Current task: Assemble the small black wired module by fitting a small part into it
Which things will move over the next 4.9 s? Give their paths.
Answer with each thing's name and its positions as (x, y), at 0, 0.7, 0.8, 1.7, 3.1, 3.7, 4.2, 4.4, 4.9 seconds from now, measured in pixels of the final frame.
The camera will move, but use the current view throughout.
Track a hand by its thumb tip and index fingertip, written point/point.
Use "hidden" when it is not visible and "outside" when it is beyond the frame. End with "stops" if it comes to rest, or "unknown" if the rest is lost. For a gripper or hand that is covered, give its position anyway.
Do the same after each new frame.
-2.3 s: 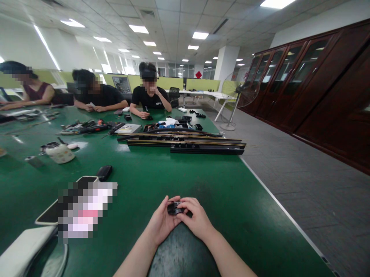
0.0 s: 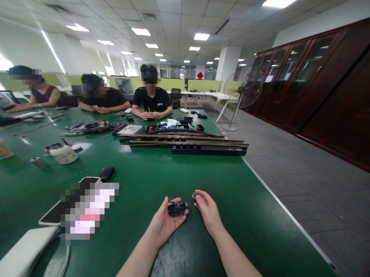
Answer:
small gray square part: (194, 195) (185, 202) (184, 202) (176, 207) (176, 208) stops
left hand: (171, 199)/(180, 200) (170, 198)/(179, 201) (170, 198)/(178, 200) (169, 198)/(177, 197) (174, 207)/(177, 198) (169, 199)/(177, 198) stops
right hand: (196, 196)/(195, 192) (185, 206)/(185, 199) (182, 210)/(180, 203) (186, 207)/(183, 198) (188, 205)/(183, 204) stops

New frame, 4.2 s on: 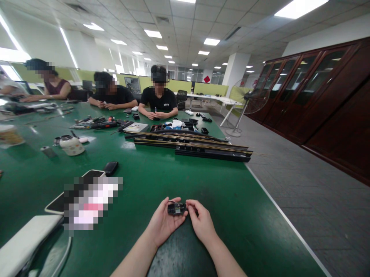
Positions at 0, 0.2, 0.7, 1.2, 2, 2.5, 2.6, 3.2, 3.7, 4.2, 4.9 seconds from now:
small gray square part: (177, 210) (177, 210) (178, 211) (177, 211) (180, 212) (181, 210) (182, 208) (189, 202) (194, 197) (197, 196) (199, 194)
right hand: (189, 206)/(185, 203) (190, 206)/(185, 203) (190, 206)/(185, 204) (191, 206)/(185, 204) (183, 218)/(180, 210) (185, 216)/(183, 208) (186, 214)/(184, 207) (190, 208)/(191, 202) (194, 203)/(196, 198) (198, 200)/(199, 195) (201, 198)/(200, 193)

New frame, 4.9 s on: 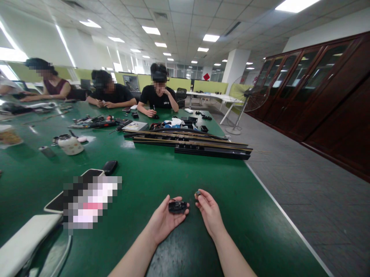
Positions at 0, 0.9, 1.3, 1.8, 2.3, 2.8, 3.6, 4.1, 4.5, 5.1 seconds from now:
small gray square part: (198, 192) (198, 194) (184, 202) (178, 209) stops
right hand: (200, 196)/(200, 191) (198, 198)/(199, 192) (184, 209)/(183, 202) (180, 216)/(177, 206) (189, 203)/(185, 200) (189, 203)/(184, 202) (189, 203)/(183, 205) (188, 203)/(181, 203) (190, 203)/(184, 200) (182, 212)/(180, 202)

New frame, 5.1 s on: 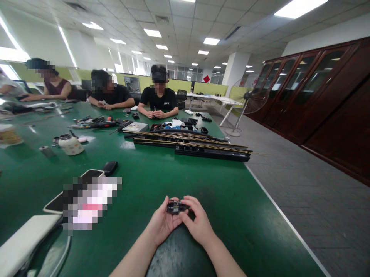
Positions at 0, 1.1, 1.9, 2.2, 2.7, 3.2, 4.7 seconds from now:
small gray square part: (176, 209) (181, 207) (193, 197) (197, 195) (198, 193) (199, 193) (178, 212)
right hand: (182, 213)/(180, 203) (182, 212)/(181, 205) (193, 200)/(194, 196) (197, 197)/(198, 195) (200, 197)/(200, 192) (200, 197)/(200, 193) (178, 217)/(176, 210)

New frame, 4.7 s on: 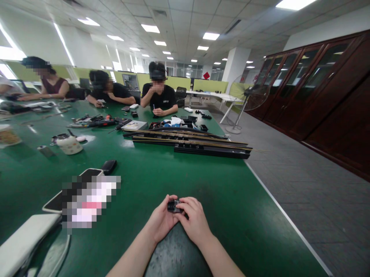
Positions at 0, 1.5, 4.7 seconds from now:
small black wired module: (175, 207) (176, 202) (176, 188)
left hand: (171, 197)/(175, 198) (173, 192)/(177, 194) (174, 177)/(178, 181)

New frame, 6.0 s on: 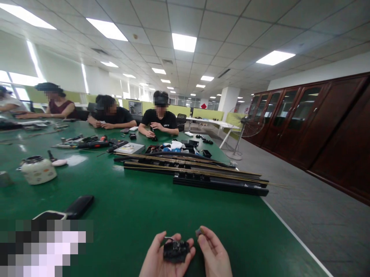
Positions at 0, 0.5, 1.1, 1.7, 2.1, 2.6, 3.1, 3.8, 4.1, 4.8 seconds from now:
small gray square part: (199, 232) (206, 229) (206, 230) (205, 230) (189, 239) (178, 256) stops
right hand: (200, 236)/(200, 229) (210, 232)/(207, 226) (211, 231)/(208, 225) (209, 231)/(208, 226) (193, 243)/(192, 234) (178, 261)/(177, 252) unknown

